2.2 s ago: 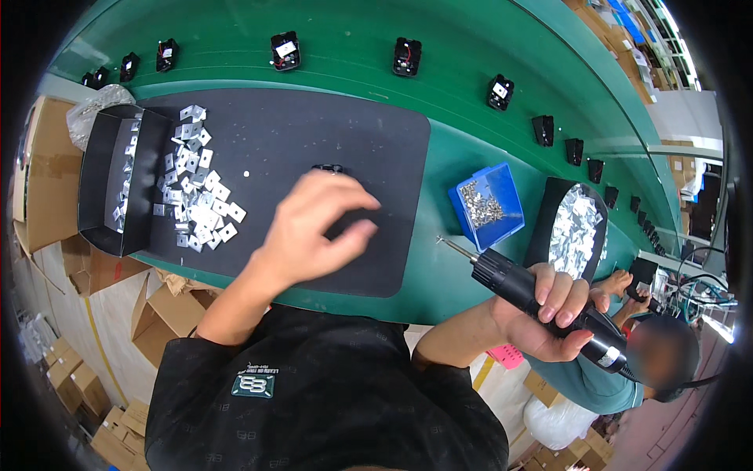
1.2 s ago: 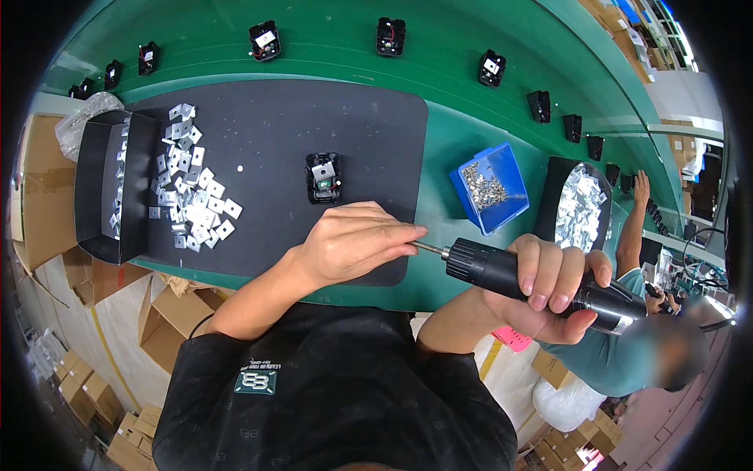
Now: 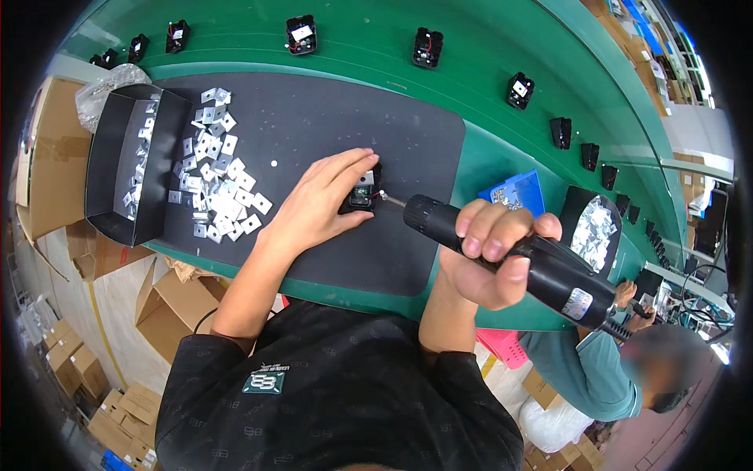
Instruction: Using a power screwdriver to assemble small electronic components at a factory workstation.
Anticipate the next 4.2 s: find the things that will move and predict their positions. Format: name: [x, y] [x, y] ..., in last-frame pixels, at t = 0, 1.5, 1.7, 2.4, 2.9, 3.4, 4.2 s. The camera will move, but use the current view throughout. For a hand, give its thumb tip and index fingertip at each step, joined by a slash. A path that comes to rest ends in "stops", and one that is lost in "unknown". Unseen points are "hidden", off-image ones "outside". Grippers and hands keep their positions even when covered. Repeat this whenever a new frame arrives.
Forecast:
black power screwdriver: [508, 257] [571, 271] [587, 282] [583, 219] [589, 290] [584, 305] [565, 311]
black plastic electronics housing: [362, 188] [374, 120] [366, 51] [346, 43] stops
black plastic electronics housing: [427, 47] [427, 47] [427, 47] [397, 155] [382, 188] stops
small silver metal bracket: hidden hidden hidden hidden hidden [241, 149] [385, 183]
left hand: [362, 216]/[375, 155] [370, 141]/[381, 90] [363, 67]/[369, 24] [377, 176]/[374, 155] [274, 165]/[259, 158] [244, 155]/[234, 145] [382, 186]/[376, 174]
right hand: [522, 274]/[549, 214] [594, 298]/[635, 243] [598, 274]/[623, 252] [577, 190]/[592, 189] [614, 302]/[630, 280] [606, 323]/[627, 298] [593, 343]/[622, 299]

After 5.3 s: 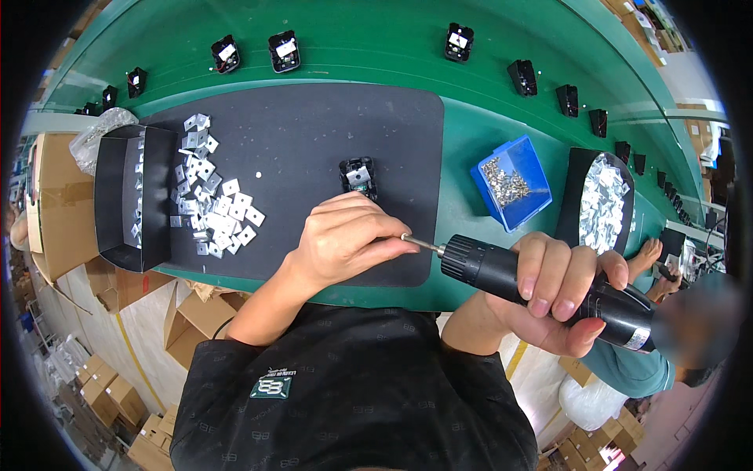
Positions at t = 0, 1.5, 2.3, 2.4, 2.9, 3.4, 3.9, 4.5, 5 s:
black power screwdriver: [546, 286] [480, 209] [567, 273] [580, 281] [599, 214] [590, 188] [603, 326] [601, 317] [600, 309]
black plastic electronics housing: [359, 179] [373, 197] [353, 63] [353, 54] [326, 53] stops
black plastic electronics housing: [459, 41] [459, 41] [459, 41] [459, 41] [439, 46] [395, 191] [391, 183] stops
small silver metal bracket: [358, 177] [358, 177] [354, 57] [355, 51] [337, 51] [324, 52] stops
left hand: [411, 251]/[401, 233] [368, 220]/[379, 165] [357, 85]/[353, 38] [358, 76]/[362, 27] [415, 61]/[419, 45] [362, 220]/[382, 173] [473, 241]/[487, 204] [467, 221]/[478, 212] [454, 220]/[469, 214]
right hand: [595, 342]/[632, 270] [450, 199]/[484, 170] [570, 293]/[608, 247] [582, 286]/[616, 252] [587, 183]/[606, 178] [573, 158]/[591, 152] [615, 371]/[655, 330] [610, 363]/[648, 318] [613, 350]/[651, 300]

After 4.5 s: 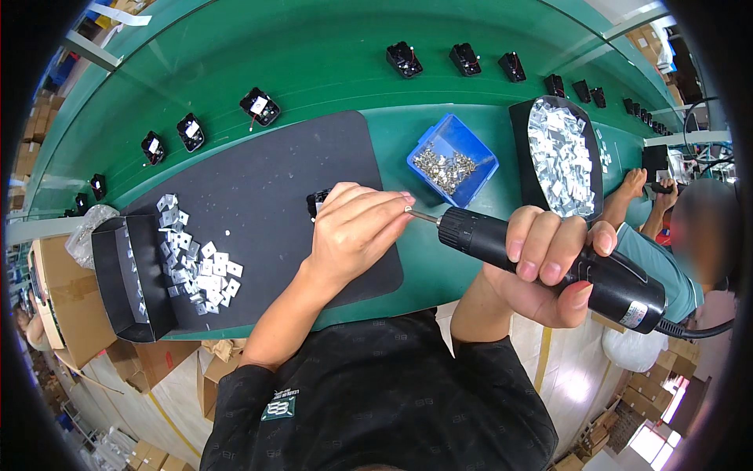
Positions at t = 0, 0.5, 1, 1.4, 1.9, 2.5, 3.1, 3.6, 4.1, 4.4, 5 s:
black power screwdriver: [549, 261] [541, 254] [456, 219] [408, 215] [399, 222] [503, 241] [531, 273] [525, 242] [527, 239] [523, 242] [492, 221]
black plastic electronics housing: [318, 204] [318, 204] [318, 204] [312, 220] [312, 222] [295, 118] [272, 100] stops
black plastic electronics housing: [404, 60] [404, 60] [404, 60] [404, 60] [404, 60] [404, 60] [380, 62] [338, 197] [343, 205] stops
small silver metal bracket: hidden hidden hidden hidden hidden hidden hidden hidden hidden [209, 239] [322, 204]
left hand: [402, 215]/[406, 204] [390, 219]/[397, 208] [334, 249]/[314, 183] [337, 244]/[326, 190] [337, 245]/[328, 193] [310, 135]/[292, 90] [383, 84]/[386, 70] [346, 227]/[347, 200] [217, 260]/[215, 244] [209, 248]/[207, 240] [320, 211]/[315, 201]
right hand: [581, 307]/[611, 243] [575, 293]/[603, 222] [455, 226]/[463, 169] [368, 215]/[394, 178] [346, 222]/[369, 205] [494, 253]/[517, 199] [530, 277]/[557, 241] [541, 247]/[552, 204] [549, 243]/[559, 201] [541, 251]/[556, 207] [468, 215]/[491, 185]

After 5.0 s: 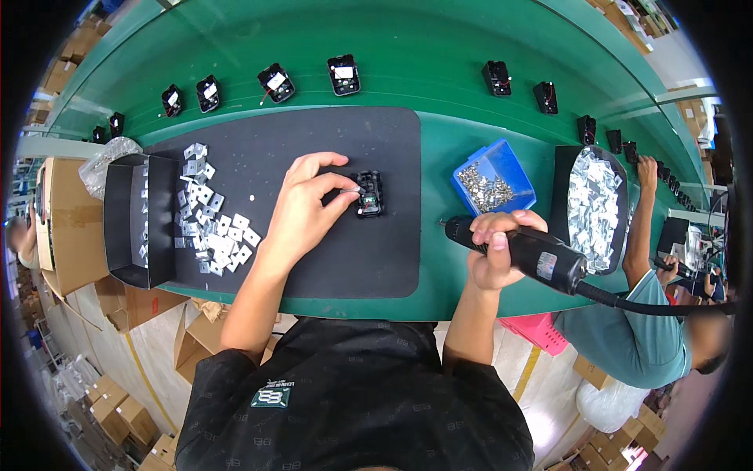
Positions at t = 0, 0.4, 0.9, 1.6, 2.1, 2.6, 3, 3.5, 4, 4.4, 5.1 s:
black power screwdriver: [518, 247] [534, 263] [549, 284] [542, 293] [537, 287] [520, 264] [487, 240] [479, 231] [476, 230] [472, 239] [572, 299]
black plastic electronics housing: [368, 194] [368, 194] [368, 194] [368, 194] [368, 194] [368, 194] [382, 207] [383, 208] [383, 209] [384, 207] [395, 75]
small silver metal bracket: [354, 191] [379, 194] [378, 198] [379, 196] [379, 196] [379, 196] [379, 196] [379, 196] [379, 196] [379, 196] [396, 73]
left hand: [351, 198]/[349, 186] [372, 199]/[370, 189] [372, 201]/[380, 179] [405, 268]/[410, 247] [407, 265]/[409, 246] [361, 243]/[374, 163] [377, 233]/[389, 181] [379, 234]/[390, 182] [380, 231]/[391, 182] [378, 230]/[392, 182] [412, 93]/[411, 43]
right hand: [498, 236]/[524, 214] [526, 262]/[549, 228] [563, 308]/[586, 263] [571, 333]/[592, 286] [559, 326]/[582, 278] [533, 296]/[555, 243] [466, 241]/[494, 207] [459, 230]/[485, 199] [453, 228]/[475, 209] [435, 235]/[465, 216] [563, 300]/[590, 271]

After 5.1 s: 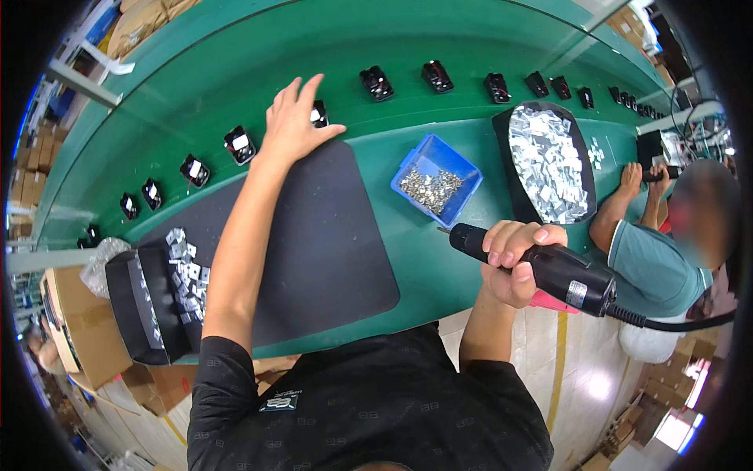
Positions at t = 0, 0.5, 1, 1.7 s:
black power screwdriver: [532, 265] [544, 214] [488, 145] [520, 267]
black plastic electronics housing: [316, 115] [298, 122] stops
black plastic electronics housing: [376, 84] [370, 105] [311, 253] [305, 252]
small silver metal bracket: [314, 114] [298, 121] stops
left hand: [337, 125]/[319, 81] [372, 128]/[368, 112] [313, 281]/[315, 251] [386, 273]/[380, 237]
right hand: [521, 270]/[543, 231] [526, 203]/[549, 174] [457, 133]/[476, 116] [583, 300]/[593, 235]

